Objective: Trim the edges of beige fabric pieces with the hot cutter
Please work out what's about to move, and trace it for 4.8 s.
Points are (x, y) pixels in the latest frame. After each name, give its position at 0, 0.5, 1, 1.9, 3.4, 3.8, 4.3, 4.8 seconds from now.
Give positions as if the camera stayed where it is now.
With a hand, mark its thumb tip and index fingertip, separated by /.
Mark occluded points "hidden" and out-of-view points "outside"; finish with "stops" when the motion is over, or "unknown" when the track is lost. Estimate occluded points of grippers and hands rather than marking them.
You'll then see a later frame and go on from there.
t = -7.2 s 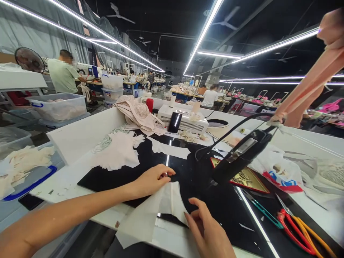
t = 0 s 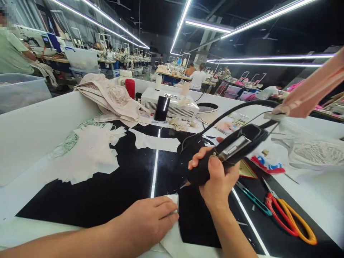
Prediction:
black hot cutter: (226, 155) (228, 160) (224, 158) (224, 162) (224, 163) (226, 164) (224, 164) (219, 164)
left hand: (171, 221)/(179, 217) (170, 221)/(179, 219) (169, 219)/(178, 221) (168, 218)/(176, 223) (171, 221)/(175, 216) stops
right hand: (209, 154)/(219, 144) (214, 159)/(219, 143) (211, 157)/(215, 146) (208, 163)/(213, 149) (208, 164)/(213, 151) (208, 163)/(214, 150) (206, 164)/(212, 149) (202, 165)/(208, 150)

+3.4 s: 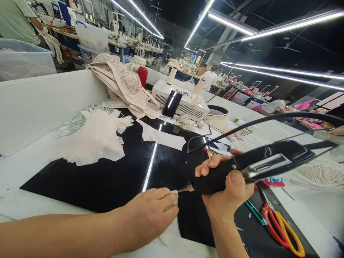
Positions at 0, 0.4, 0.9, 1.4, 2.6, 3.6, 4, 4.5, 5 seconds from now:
beige fabric piece with seam: (170, 231) (170, 231) (170, 231) (169, 231) (146, 173) (144, 172) (145, 172) (144, 172) (148, 169)
black hot cutter: (245, 168) (246, 169) (245, 169) (241, 169) (271, 186) (259, 180) (273, 188) (266, 186) (265, 189)
left hand: (170, 215)/(174, 210) (170, 213)/(174, 210) (169, 216)/(174, 210) (171, 216)/(175, 210) (173, 199)/(179, 199) (171, 201)/(173, 201) (171, 200)/(174, 200) (170, 199)/(172, 202) (161, 192)/(164, 199)
right hand: (228, 167)/(232, 154) (228, 166)/(233, 154) (228, 166)/(232, 153) (223, 167)/(227, 153) (241, 177)/(252, 169) (231, 173)/(245, 162) (239, 180)/(254, 170) (233, 178)/(248, 168) (233, 181)/(247, 171)

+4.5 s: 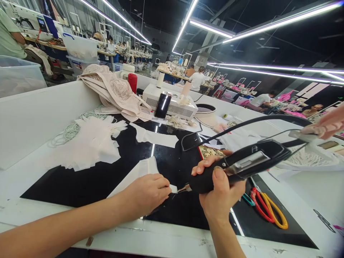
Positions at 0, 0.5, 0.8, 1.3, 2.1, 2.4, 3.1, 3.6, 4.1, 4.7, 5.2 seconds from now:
beige fabric piece with seam: (141, 171) (144, 169) (144, 169) (144, 169) (144, 168) (145, 168) (144, 168) (144, 168) (147, 186) (152, 198) (149, 197)
black hot cutter: (236, 166) (236, 168) (226, 157) (215, 155) (225, 163) (221, 163) (231, 168) (231, 167) (230, 160) (224, 155) (214, 151)
left hand: (166, 194)/(168, 196) (157, 188)/(161, 195) (158, 189)/(162, 195) (159, 189)/(163, 195) (159, 189)/(162, 195) (159, 189)/(162, 194) (157, 188)/(163, 194) (157, 189)/(161, 194) (154, 173)/(157, 178) (160, 186)/(166, 177) (159, 193)/(164, 179)
right hand: (212, 163)/(224, 154) (212, 165)/(224, 156) (205, 156)/(217, 145) (196, 152)/(208, 144) (205, 160)/(215, 150) (199, 160)/(210, 150) (208, 163)/(220, 154) (209, 163)/(220, 154) (211, 156)/(224, 149) (206, 153)/(215, 146) (197, 148)/(204, 146)

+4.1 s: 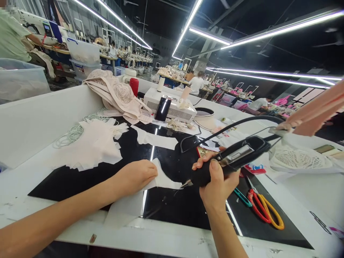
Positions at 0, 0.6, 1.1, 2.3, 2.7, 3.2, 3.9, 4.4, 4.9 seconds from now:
beige fabric piece with seam: (148, 186) (153, 198) (150, 197) (148, 199) stops
black hot cutter: (227, 161) (222, 156) (212, 152) (211, 150) (211, 152) (209, 152) (213, 160) (209, 162) (219, 165)
left hand: (155, 174)/(158, 179) (161, 186)/(166, 178) (160, 193)/(165, 180) (160, 194)/(158, 184) (159, 193)/(157, 183) (160, 194)/(157, 184) (158, 197)/(158, 185) (159, 198)/(158, 185) (158, 193)/(159, 182)
right hand: (209, 157)/(222, 150) (205, 154)/(213, 148) (196, 149)/(203, 148) (194, 149)/(202, 143) (194, 150)/(204, 144) (193, 150)/(202, 145) (196, 160)/(204, 150) (192, 161)/(200, 151) (200, 163)/(209, 153)

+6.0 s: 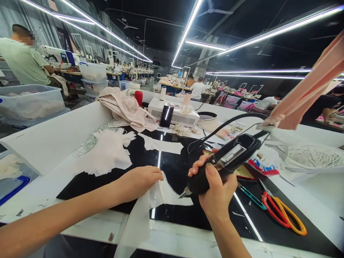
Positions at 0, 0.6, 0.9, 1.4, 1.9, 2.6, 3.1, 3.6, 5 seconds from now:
black hot cutter: (223, 163) (223, 164) (227, 166) (227, 167) (210, 147) (195, 142) (202, 147) (206, 148) (214, 155)
left hand: (152, 179)/(162, 183) (157, 177)/(166, 179) (157, 178)/(164, 182) (152, 181)/(163, 183) (152, 181)/(163, 183) (153, 181)/(163, 183) (148, 181)/(163, 184) (150, 180)/(163, 184) (159, 189)/(167, 192)
right hand: (204, 161)/(212, 152) (204, 163)/(212, 155) (205, 166)/(215, 158) (206, 167)/(215, 158) (195, 149)/(204, 141) (181, 143)/(190, 138) (188, 148)/(196, 142) (190, 147)/(199, 142) (196, 156)/(204, 147)

